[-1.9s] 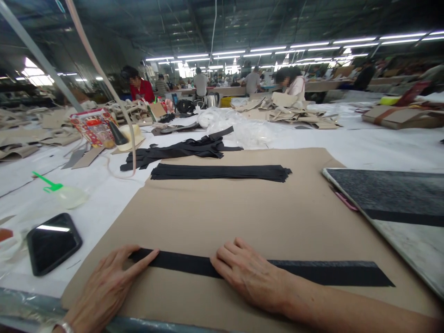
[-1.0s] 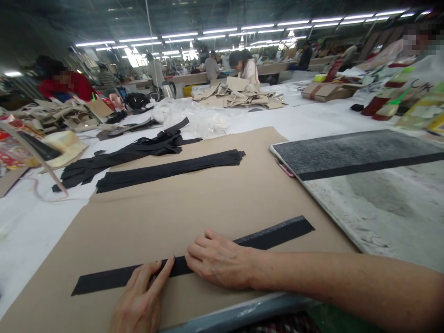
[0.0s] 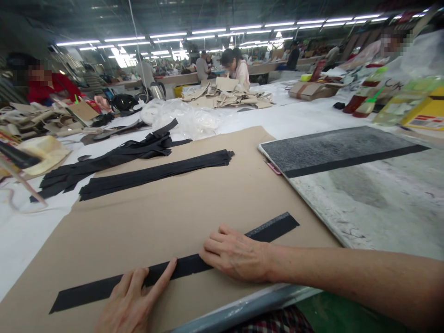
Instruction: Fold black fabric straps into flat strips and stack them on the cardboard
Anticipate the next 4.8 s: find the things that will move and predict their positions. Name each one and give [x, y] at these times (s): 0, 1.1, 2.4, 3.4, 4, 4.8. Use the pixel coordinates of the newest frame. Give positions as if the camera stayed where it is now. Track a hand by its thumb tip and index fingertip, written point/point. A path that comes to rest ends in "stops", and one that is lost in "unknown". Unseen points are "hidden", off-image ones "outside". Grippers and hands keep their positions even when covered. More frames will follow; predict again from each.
black fabric strap: [189, 265] [203, 261] [222, 256] [225, 264] [232, 256] [229, 252]
left hand: [132, 294]/[171, 264] [185, 274]/[212, 251] [215, 263]/[241, 244] [246, 261]/[268, 242] [252, 257]/[270, 242] [229, 257]/[260, 243]
right hand: [211, 260]/[212, 261] [234, 254]/[235, 254] [260, 249]/[258, 248] [287, 252]/[282, 248] [289, 247]/[283, 243] [279, 248]/[274, 244]

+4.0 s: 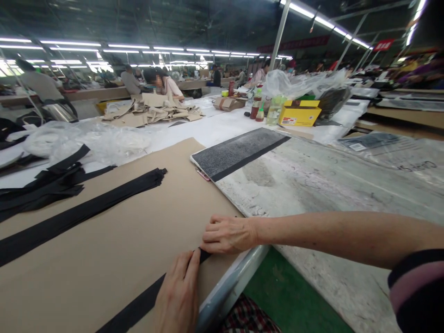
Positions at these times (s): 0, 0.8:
left hand: [181, 279]/[197, 253] [159, 292]/[184, 260]

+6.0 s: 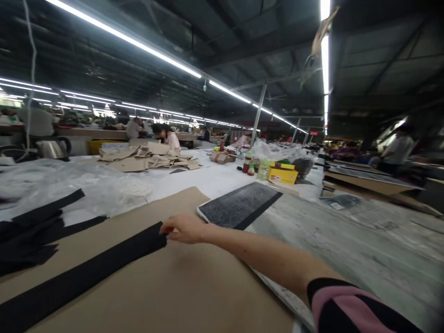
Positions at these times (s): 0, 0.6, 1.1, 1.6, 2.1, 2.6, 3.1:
black fabric strap: [262, 209] [262, 209] [258, 213] [257, 212] [291, 198] [378, 194] [324, 278]
right hand: [170, 236]/[163, 233] [235, 241]/[230, 236] [232, 236]/[232, 236] [242, 230]/[240, 229] [356, 193]/[354, 194] outside [269, 277]/[258, 274]

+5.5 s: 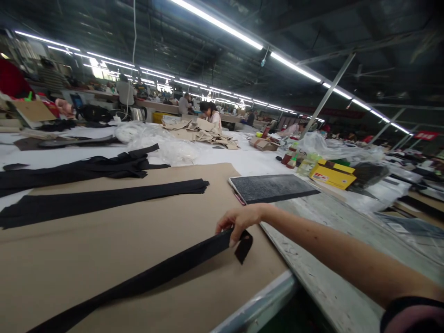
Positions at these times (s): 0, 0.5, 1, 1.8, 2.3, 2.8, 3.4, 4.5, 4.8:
black fabric strap: [142, 280] [162, 287] [137, 295] [104, 303] [91, 312] [96, 307] [111, 296] [97, 302] [96, 302]
right hand: [233, 249]/[218, 241] [210, 228]/[204, 229] [137, 307]/[120, 320] outside outside outside outside outside outside

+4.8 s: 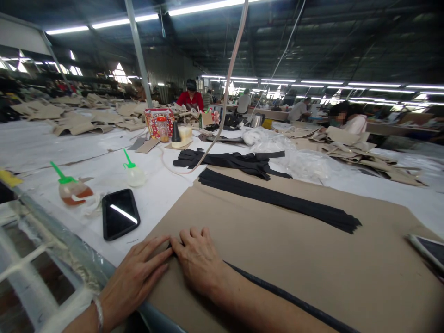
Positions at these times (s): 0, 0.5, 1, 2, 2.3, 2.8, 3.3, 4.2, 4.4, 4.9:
black fabric strap: [260, 283] [267, 298] [270, 300] [290, 306] [293, 308] [292, 308] [299, 311] [302, 314] [294, 310] [288, 307]
left hand: [164, 265]/[176, 247] [162, 257]/[177, 249] [173, 258]/[188, 245] [180, 265]/[198, 251] [180, 265]/[198, 251] [179, 266]/[195, 250] [209, 268]/[220, 253] [237, 292]/[253, 273] [233, 295]/[250, 275] [231, 297]/[257, 281]
right hand: [182, 252]/[173, 242] [196, 254]/[192, 255] [197, 259]/[196, 259] [226, 273]/[222, 272] [237, 279]/[233, 278] [258, 291]/[253, 289] [264, 294]/[261, 295] [264, 296]/[264, 299] [268, 298]/[268, 298] [291, 312]/[292, 313]

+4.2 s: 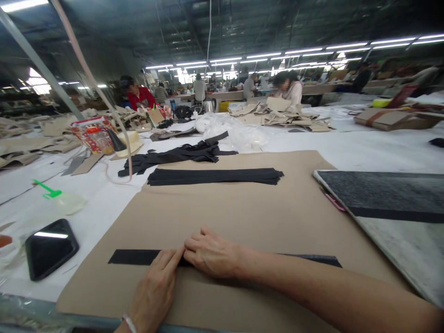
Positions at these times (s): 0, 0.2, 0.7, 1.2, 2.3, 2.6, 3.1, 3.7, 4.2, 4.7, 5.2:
black fabric strap: [225, 259] [221, 259] [217, 259] [218, 260] [222, 261] [219, 261] [220, 261] [242, 263] [252, 267] [263, 268] [274, 269]
left hand: [174, 266]/[188, 246] [171, 270]/[186, 248] [172, 272]/[192, 251] [170, 271]/[202, 252] [226, 267]/[242, 253] [225, 268]/[246, 254] [224, 269]/[260, 257] [232, 264]/[259, 259] [267, 274]/[292, 266] [277, 276]/[310, 268] [277, 276]/[309, 269]
right hand: [192, 260]/[194, 261] [196, 259]/[198, 259] [213, 261]/[217, 261] [236, 263]/[238, 265] [265, 263]/[262, 262] [270, 266]/[271, 268] [285, 271]/[283, 271] [309, 277]/[309, 277] [321, 281]/[321, 280] [355, 288]/[344, 282] [374, 296]/[351, 279]

